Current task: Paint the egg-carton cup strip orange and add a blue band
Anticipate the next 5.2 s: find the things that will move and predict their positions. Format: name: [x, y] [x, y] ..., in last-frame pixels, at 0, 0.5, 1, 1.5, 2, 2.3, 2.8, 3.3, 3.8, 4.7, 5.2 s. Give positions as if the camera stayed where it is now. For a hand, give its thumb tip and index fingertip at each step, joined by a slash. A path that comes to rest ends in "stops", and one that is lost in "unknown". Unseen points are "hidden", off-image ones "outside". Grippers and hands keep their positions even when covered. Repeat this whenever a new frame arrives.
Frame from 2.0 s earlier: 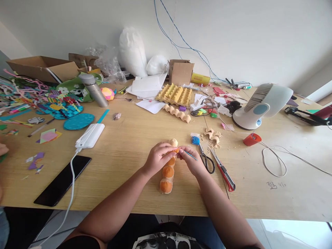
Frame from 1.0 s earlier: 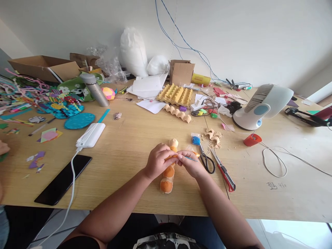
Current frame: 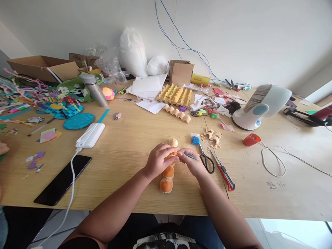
left hand: [177, 156]/[179, 149] [179, 157]/[180, 150] [178, 157]/[181, 153] [177, 154]/[179, 153] [177, 154]/[179, 152] [178, 155]/[179, 151] [176, 154]/[179, 152] [178, 155]/[177, 155] [176, 153]/[178, 153] [166, 146]/[167, 138] [169, 144]/[168, 138]
right hand: [178, 152]/[177, 157] [177, 152]/[176, 162] [178, 154]/[176, 158] [178, 153]/[177, 159] [177, 153]/[177, 157] [177, 153]/[178, 158] [177, 153]/[178, 157] [178, 151]/[179, 160] [177, 153]/[179, 155] [185, 144]/[185, 148] [183, 144]/[183, 147]

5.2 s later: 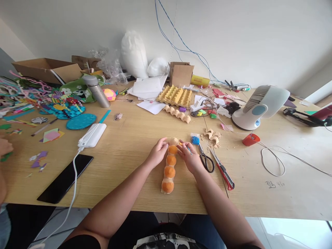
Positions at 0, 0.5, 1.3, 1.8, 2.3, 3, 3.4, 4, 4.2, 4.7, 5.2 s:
orange egg-carton cup strip: [170, 166] [172, 170] [176, 173] [176, 175] [175, 175] [175, 176] [171, 174] [174, 175] [174, 175] [174, 176] [175, 178]
thin blue craft tool: [189, 151] [188, 154] [189, 154] [189, 154] [190, 154] [200, 150] [190, 154] stops
left hand: [169, 144]/[168, 138] [171, 143]/[172, 145] [174, 148]/[176, 147] [176, 148]/[179, 148] [176, 149]/[178, 149] [175, 148]/[178, 149] [173, 147]/[177, 147] [175, 149]/[178, 148] [175, 149]/[178, 147] [176, 149]/[178, 149] [174, 148]/[176, 151]
right hand: [183, 143]/[183, 147] [178, 147]/[179, 149] [177, 150]/[180, 149] [176, 151]/[181, 151] [178, 151]/[182, 149] [191, 140]/[187, 145] [178, 150]/[179, 150] [179, 150]/[176, 151] [178, 151]/[176, 150] [180, 148]/[176, 151] [180, 148]/[177, 152]

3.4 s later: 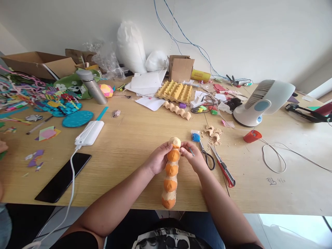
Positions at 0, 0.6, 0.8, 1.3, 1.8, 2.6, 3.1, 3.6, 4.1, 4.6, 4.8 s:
orange egg-carton cup strip: [172, 172] [175, 173] [174, 173] [174, 174] [175, 176] [173, 174] [173, 174] [173, 174] [175, 175] [175, 178] [175, 179]

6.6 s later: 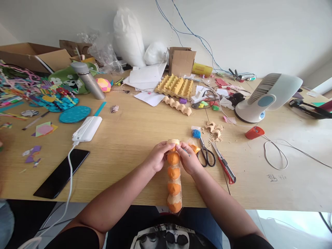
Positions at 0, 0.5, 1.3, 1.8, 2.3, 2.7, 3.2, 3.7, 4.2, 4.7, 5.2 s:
thin blue craft tool: [188, 154] [190, 151] [192, 152] stops
right hand: [176, 144]/[177, 150] [179, 141]/[178, 147] [175, 146]/[177, 149] [178, 144]/[180, 150] [183, 143]/[182, 147] [181, 145]/[182, 148] [183, 144]/[183, 148] [182, 144]/[182, 150] stops

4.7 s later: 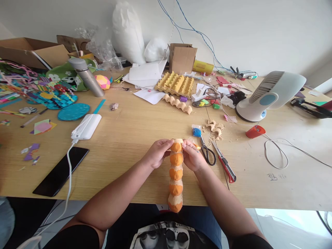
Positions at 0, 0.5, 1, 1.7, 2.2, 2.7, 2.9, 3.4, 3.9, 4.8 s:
thin blue craft tool: [195, 149] [194, 149] [194, 147] [190, 150] [190, 151] [192, 149] [193, 149] [190, 150] [192, 149] [185, 151]
right hand: [182, 143]/[185, 149] [181, 143]/[185, 149] [184, 141]/[182, 146] [178, 144]/[183, 150] [178, 143]/[182, 150] [179, 143]/[184, 149] [181, 142]/[181, 148] [177, 144]/[183, 150] [180, 141]/[179, 147] [175, 144]/[179, 151]

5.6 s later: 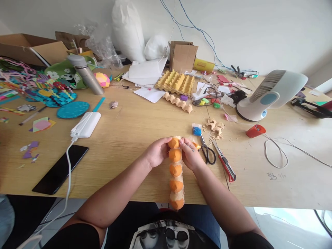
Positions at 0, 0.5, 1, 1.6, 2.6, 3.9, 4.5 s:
left hand: [172, 136]/[177, 140] [174, 137]/[177, 141] [178, 144]/[175, 143] [174, 139]/[175, 143] [176, 139]/[178, 145] [174, 138]/[174, 144] [179, 146]/[176, 144]
right hand: [179, 140]/[181, 146] [178, 141]/[178, 144] [178, 139]/[179, 146] [179, 140]/[178, 145] [177, 147]/[181, 152] [184, 139]/[182, 145] [182, 139]/[180, 143]

